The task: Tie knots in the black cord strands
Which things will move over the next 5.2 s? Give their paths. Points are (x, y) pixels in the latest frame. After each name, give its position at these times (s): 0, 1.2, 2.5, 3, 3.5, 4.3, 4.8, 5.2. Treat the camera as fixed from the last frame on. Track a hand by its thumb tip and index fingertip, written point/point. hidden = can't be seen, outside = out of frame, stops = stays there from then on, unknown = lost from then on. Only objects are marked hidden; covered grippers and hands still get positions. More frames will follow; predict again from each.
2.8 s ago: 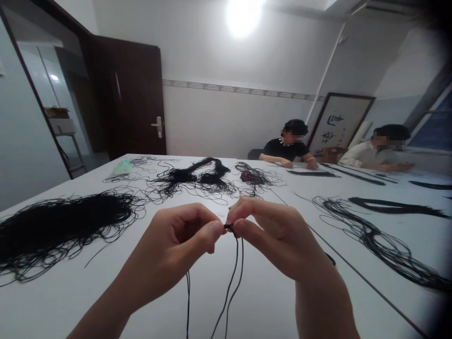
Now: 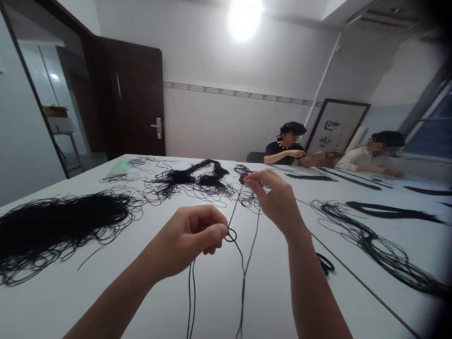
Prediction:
black knotted cord strand: (230, 234) (225, 211) (212, 196) (199, 193) (190, 193) (222, 210) (227, 213) (217, 200)
left hand: (227, 226)/(223, 236) (221, 209)/(222, 221) (207, 192)/(209, 207) (195, 190)/(193, 194) (188, 182)/(188, 189) (214, 208)/(214, 216) (225, 208)/(225, 218) (211, 195)/(209, 202)
right hand: (247, 181)/(246, 184) (223, 202)/(220, 205) (219, 195)/(217, 199) (264, 193)/(270, 210) outside (233, 206)/(231, 214) (233, 199)/(233, 202) (226, 210)/(223, 214)

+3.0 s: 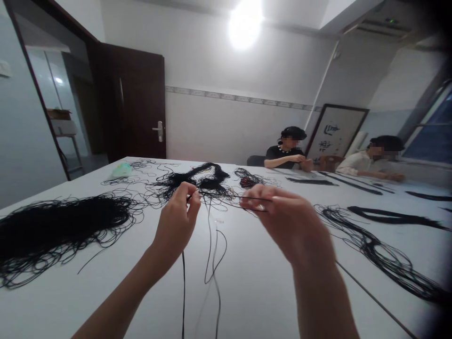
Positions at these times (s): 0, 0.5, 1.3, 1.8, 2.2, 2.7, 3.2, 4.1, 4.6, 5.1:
black knotted cord strand: (202, 197) (194, 197) (224, 214) (230, 217) (219, 204) (213, 206) (213, 201) (234, 229) (233, 233) (209, 210)
left hand: (197, 194)/(196, 198) (190, 186)/(190, 193) (217, 212)/(217, 220) (228, 213)/(228, 223) (214, 199)/(212, 206) (214, 197)/(211, 205) (213, 195)/(210, 201) (230, 225)/(227, 236) (231, 234)/(227, 244) (211, 197)/(220, 204)
right hand: (267, 198)/(273, 215) outside (235, 210)/(233, 218) (235, 203)/(235, 207) (228, 214)/(226, 218) (221, 221)/(214, 220) (226, 209)/(225, 207) (238, 197)/(240, 207) (237, 192)/(236, 202) (220, 218)/(224, 230)

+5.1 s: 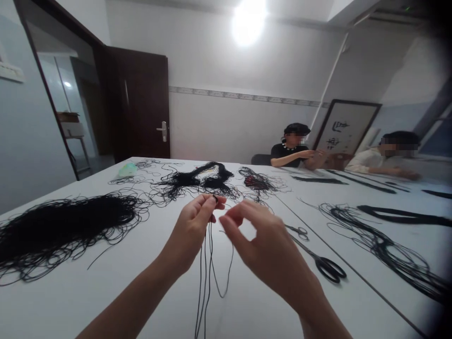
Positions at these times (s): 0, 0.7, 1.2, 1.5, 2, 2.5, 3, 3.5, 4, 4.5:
black knotted cord strand: (213, 207) (214, 198) (227, 205) (227, 206) (230, 211) (225, 213) (238, 215) (235, 218) (232, 208) (228, 206)
left hand: (215, 195)/(224, 202) (213, 193)/(217, 204) (227, 201)/(226, 212) (226, 203)/(232, 204) (230, 211)/(226, 223) (224, 201)/(226, 213) (222, 201)/(239, 214) (237, 220)/(236, 231) (231, 209)/(238, 211) (227, 207)/(237, 211)
right hand: (224, 216)/(228, 227) (219, 210)/(225, 209) (228, 206)/(234, 214) (230, 204)/(233, 212) (239, 196)/(243, 205) (233, 213)/(225, 209) (241, 213)/(241, 223) (239, 217)/(240, 224) (236, 226)/(238, 225) (228, 235)/(225, 235)

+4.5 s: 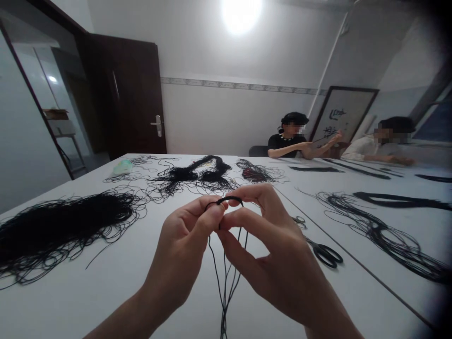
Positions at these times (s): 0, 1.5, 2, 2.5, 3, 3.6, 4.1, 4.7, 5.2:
black knotted cord strand: (225, 200) (236, 216) (227, 201) (223, 202) (240, 214) (234, 213) (231, 211) (226, 200) (214, 198)
left hand: (224, 201)/(234, 205) (237, 219)/(239, 228) (226, 203)/(227, 213) (223, 207)/(226, 217) (228, 214)/(237, 217) (231, 213)/(233, 224) (223, 214)/(225, 225) (222, 204)/(221, 217) (211, 202)/(212, 213)
right hand: (225, 230)/(222, 231) (243, 213)/(240, 218) (224, 221)/(229, 233) (222, 228)/(232, 247) (246, 211)/(241, 203) (241, 211)/(238, 213) (240, 211)/(237, 212) (233, 222)/(240, 234) (214, 223)/(214, 242)

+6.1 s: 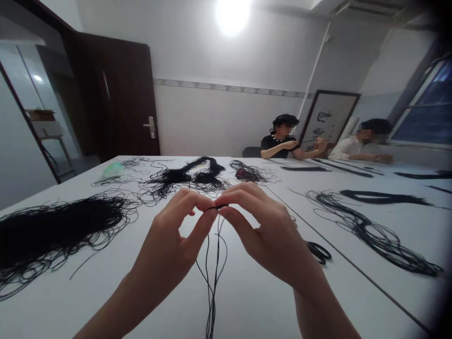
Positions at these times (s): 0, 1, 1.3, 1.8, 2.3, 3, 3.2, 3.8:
black knotted cord strand: (217, 207) (203, 197) (205, 198) (204, 203) (191, 217) (183, 213) (187, 221) (215, 222)
left hand: (211, 211)/(214, 216) (200, 200)/(202, 209) (203, 202)/(204, 209) (202, 196)/(203, 209) (171, 183)/(166, 197) (167, 189)/(156, 205) (158, 192)/(149, 223) (199, 229)/(202, 269)
right hand: (222, 208)/(216, 206) (204, 215)/(209, 226) (204, 220)/(211, 244) (210, 214)/(215, 223) (245, 191)/(256, 207) unknown

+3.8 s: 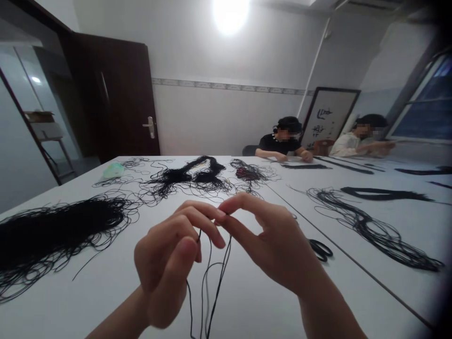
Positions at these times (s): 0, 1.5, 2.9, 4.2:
black knotted cord strand: (218, 220) (230, 226) (228, 220) (235, 228)
left hand: (201, 228)/(205, 268) (226, 224)/(229, 230) (217, 226)/(225, 230) (238, 223)/(248, 232)
right hand: (218, 215)/(219, 219) (237, 228)/(238, 226) (234, 219)/(236, 224) (252, 148)/(238, 166)

